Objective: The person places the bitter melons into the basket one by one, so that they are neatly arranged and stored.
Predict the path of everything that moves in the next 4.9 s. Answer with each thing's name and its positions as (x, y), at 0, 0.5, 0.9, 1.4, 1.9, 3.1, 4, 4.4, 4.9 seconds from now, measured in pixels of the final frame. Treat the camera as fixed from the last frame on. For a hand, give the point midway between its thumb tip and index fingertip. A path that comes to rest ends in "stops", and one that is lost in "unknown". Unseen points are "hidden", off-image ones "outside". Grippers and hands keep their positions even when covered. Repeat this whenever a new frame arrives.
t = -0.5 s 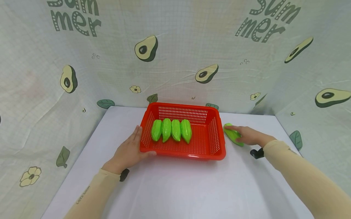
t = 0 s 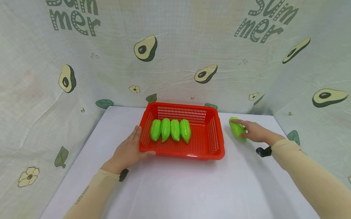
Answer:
green bitter melon: (237, 129) (236, 114) (214, 115) (197, 123) (195, 129) (195, 133) stops
right hand: (238, 129) (237, 113) (214, 114) (196, 121) (194, 127) (193, 131) stops

